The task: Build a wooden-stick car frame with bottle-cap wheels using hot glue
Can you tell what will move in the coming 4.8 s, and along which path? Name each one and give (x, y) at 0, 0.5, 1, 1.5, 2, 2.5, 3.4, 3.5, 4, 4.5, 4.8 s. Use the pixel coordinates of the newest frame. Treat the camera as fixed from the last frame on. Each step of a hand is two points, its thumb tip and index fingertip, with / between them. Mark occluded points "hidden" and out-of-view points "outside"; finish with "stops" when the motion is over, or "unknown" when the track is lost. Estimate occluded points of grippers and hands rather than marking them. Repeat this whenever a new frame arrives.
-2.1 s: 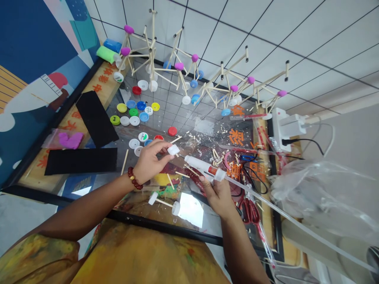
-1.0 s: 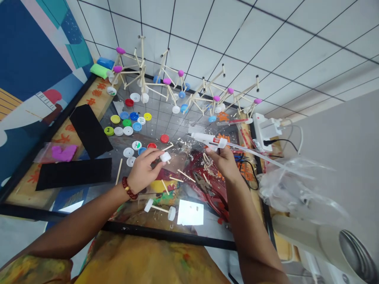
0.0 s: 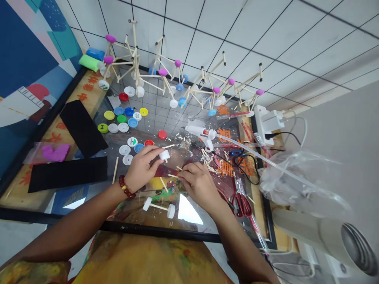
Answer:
short wooden stick: (164, 185) (164, 185) (171, 166) (178, 149) (175, 157) (170, 161) stops
right hand: (180, 176)/(176, 176) (179, 170)/(174, 169) (173, 179)/(173, 181) (184, 158)/(180, 157) (183, 156)/(177, 155) (180, 161)/(174, 160) (179, 161)/(175, 154) (184, 159)/(179, 152) (181, 160)/(176, 161) (184, 159)/(177, 155) (178, 161)/(174, 158)

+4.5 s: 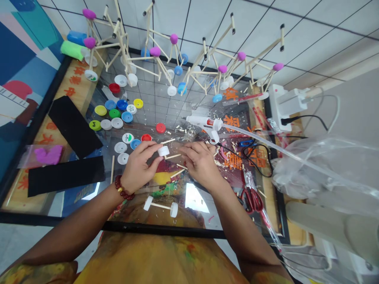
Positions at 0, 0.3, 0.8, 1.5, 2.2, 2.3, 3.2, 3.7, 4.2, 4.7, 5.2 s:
white bottle-cap wheel: (163, 151) (164, 150) (164, 151) (164, 151) (164, 151) (164, 150) (164, 161) (162, 152) stops
left hand: (160, 157)/(165, 146) (160, 157)/(165, 147) (160, 156)/(165, 148) (160, 156)/(165, 148) (160, 157)/(164, 146) (160, 157)/(164, 146) (152, 160)/(156, 159) (156, 160)/(162, 148) (161, 157)/(165, 148) stops
right hand: (186, 155)/(178, 151) (179, 157)/(175, 154) (180, 156)/(174, 156) (179, 156)/(173, 156) (177, 156)/(173, 153) (178, 156)/(173, 153) (200, 162)/(192, 158) (177, 160)/(171, 154) (178, 158)/(172, 155) (181, 157)/(171, 157) (177, 158)/(172, 154)

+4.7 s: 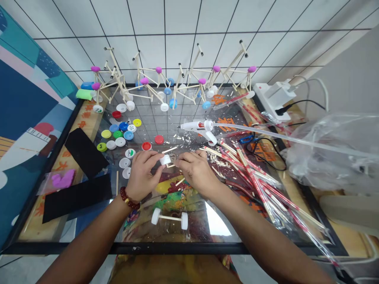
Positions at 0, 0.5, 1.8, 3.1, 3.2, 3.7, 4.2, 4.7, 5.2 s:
red-handled pliers: (236, 190) (236, 190) hidden hidden hidden hidden (228, 192) (242, 193) (178, 202)
long wooden stick: hidden hidden (130, 207) (124, 199) (101, 213) (137, 183) (153, 170) (116, 203) (144, 244)
medium wooden stick: (117, 183) (117, 183) (117, 183) (117, 183) (117, 183) (117, 183) (117, 183) (117, 183) (127, 258)
left hand: (162, 165)/(164, 156) (162, 164)/(165, 156) (140, 154)/(140, 142) (123, 205)/(120, 211) (106, 208)/(103, 203) (142, 192)/(144, 179) (157, 173)/(156, 164) (122, 208)/(112, 218) outside
right hand: (182, 164)/(173, 165) (178, 165)/(173, 162) (199, 174)/(196, 173) (206, 175)/(207, 175) (204, 178)/(204, 177) (241, 192)/(241, 188) (231, 197)/(232, 196) (231, 226)/(241, 220) (166, 264)/(163, 239)

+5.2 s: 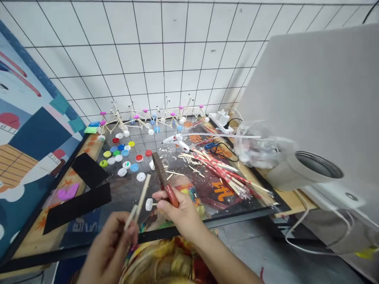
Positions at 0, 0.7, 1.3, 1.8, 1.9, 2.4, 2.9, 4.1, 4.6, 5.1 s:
red-handled pliers: (164, 180) (180, 187) (192, 158) (209, 157) (208, 156) (205, 149) (191, 144) (189, 160) stops
long wooden stick: (142, 199) (172, 243) (185, 192) (195, 186) (194, 183) (194, 171) (182, 169) (168, 154) (171, 151) (176, 157)
medium wooden stick: (130, 219) (167, 262) hidden hidden hidden hidden (177, 169) (166, 148) (170, 150) (174, 152)
left hand: (134, 230)/(132, 238) (177, 248)/(191, 252) (186, 207)/(202, 214) (189, 199)/(207, 213) (189, 195)/(205, 213) (190, 180)/(203, 198) (185, 171)/(195, 179) (172, 152)/(175, 153) (176, 152)/(177, 154) (179, 160)/(176, 162)
right hand: (156, 203)/(154, 199) (169, 215)/(167, 215) (179, 186)/(178, 190) (195, 185)/(191, 189) (194, 183)/(191, 185) (191, 171)/(189, 173) (182, 159)/(183, 163) (178, 176)/(179, 182) (179, 172)/(181, 180) (180, 168)/(178, 174)

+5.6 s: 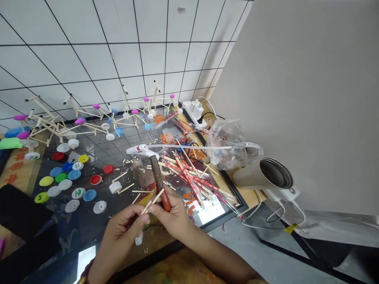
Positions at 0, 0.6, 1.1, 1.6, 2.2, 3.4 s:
red-handled pliers: (160, 183) (133, 215) (99, 230) (102, 226) (125, 215) (150, 172)
long wooden stick: (153, 203) (113, 204) (68, 205) (76, 200) (104, 216) (139, 212)
left hand: (151, 217)/(149, 218) (130, 214)/(132, 216) (95, 234)/(101, 215) (92, 227)/(107, 214) (115, 207)/(127, 202) (135, 232)/(147, 238)
right hand: (149, 206)/(149, 208) (177, 179)/(177, 179) (197, 157)/(198, 164) (171, 179)/(178, 185) (133, 240)/(135, 229) (143, 199)/(144, 198)

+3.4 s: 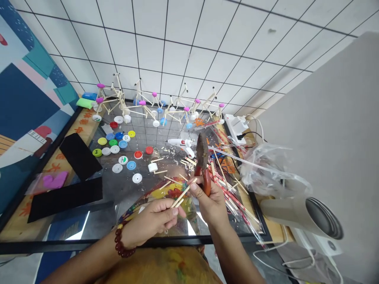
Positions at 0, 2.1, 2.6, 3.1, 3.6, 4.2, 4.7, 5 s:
red-handled pliers: (203, 164) (222, 203) (181, 212) (178, 209) (185, 200) (178, 183) (197, 184) (193, 186)
long wooden stick: (184, 193) (145, 195) (158, 182) (154, 188) (156, 194) (153, 185) (166, 192) (164, 199)
medium wooden stick: (178, 204) (119, 218) (140, 193) (139, 203) (139, 207) (148, 201) (117, 188) (123, 191)
left hand: (181, 208)/(185, 218) (139, 217)/(149, 210) (156, 192)/(160, 196) (157, 189)/(159, 198) (156, 194)/(162, 198) (159, 188)/(162, 187) (140, 185)/(146, 179) (146, 192)/(150, 195)
right hand: (191, 184)/(190, 184) (207, 235)/(195, 228) (185, 235)/(174, 222) (183, 232)/(174, 226) (188, 223)/(179, 210) (174, 204)/(170, 202) (188, 203)/(187, 201) (188, 206)/(186, 206)

